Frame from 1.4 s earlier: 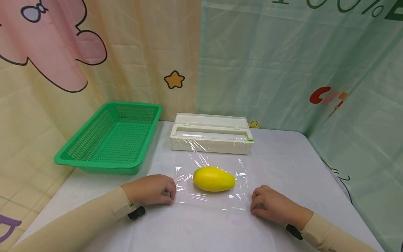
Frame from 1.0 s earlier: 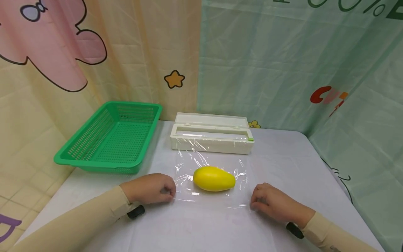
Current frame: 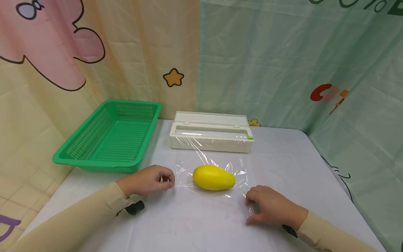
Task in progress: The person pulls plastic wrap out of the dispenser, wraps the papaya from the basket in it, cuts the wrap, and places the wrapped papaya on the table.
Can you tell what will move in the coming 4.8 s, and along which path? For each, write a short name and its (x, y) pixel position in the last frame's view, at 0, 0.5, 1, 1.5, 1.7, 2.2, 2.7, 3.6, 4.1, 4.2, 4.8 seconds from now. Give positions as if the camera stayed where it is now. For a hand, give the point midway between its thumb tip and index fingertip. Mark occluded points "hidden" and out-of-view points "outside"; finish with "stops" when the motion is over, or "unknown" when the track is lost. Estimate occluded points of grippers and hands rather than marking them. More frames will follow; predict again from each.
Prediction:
yellow papaya: (214, 178) (214, 178) (214, 176) (214, 173) (213, 172) (213, 168) (213, 167) (213, 167) (213, 167) stops
clear plastic wrap sheet: (212, 175) (212, 174) (212, 170) (212, 166) (213, 166) (212, 164) (212, 163) (212, 163) (212, 163) stops
left hand: (169, 188) (171, 186) (173, 181) (177, 173) (178, 170) (178, 167) (179, 167) (178, 163) (175, 162) (176, 161) (192, 163)
right hand: (247, 216) (252, 204) (253, 189) (250, 177) (249, 175) (248, 173) stops

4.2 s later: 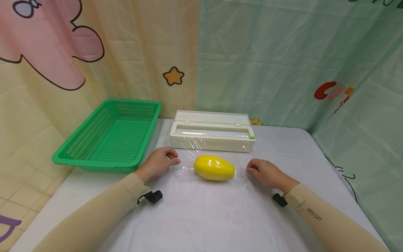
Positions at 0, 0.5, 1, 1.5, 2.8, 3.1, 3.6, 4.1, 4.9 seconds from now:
left hand: (176, 161) (193, 163) (199, 166) (198, 164) (196, 156) (201, 170) (198, 164) (198, 162) (197, 159)
right hand: (247, 173) (247, 173) (247, 171) (243, 162) (227, 171) (226, 171) (223, 171) (224, 166) (224, 162)

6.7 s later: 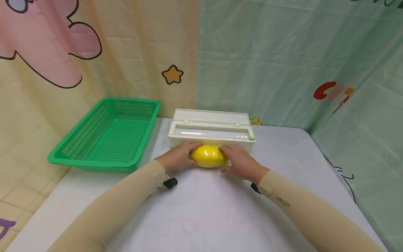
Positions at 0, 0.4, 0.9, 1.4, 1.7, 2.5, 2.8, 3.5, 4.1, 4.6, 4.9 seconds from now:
right hand: (218, 161) (219, 156) stops

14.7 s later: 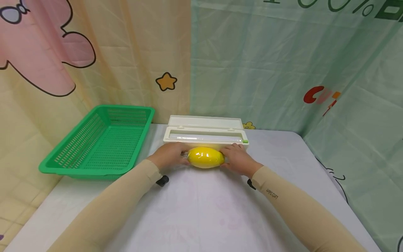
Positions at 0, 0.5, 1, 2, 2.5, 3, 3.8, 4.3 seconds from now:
left hand: (190, 160) (187, 160) (192, 158) (194, 152) (195, 150) (196, 147) (216, 142) (231, 140)
right hand: (218, 161) (218, 161) (218, 160) (222, 157) (225, 154) (239, 142) stops

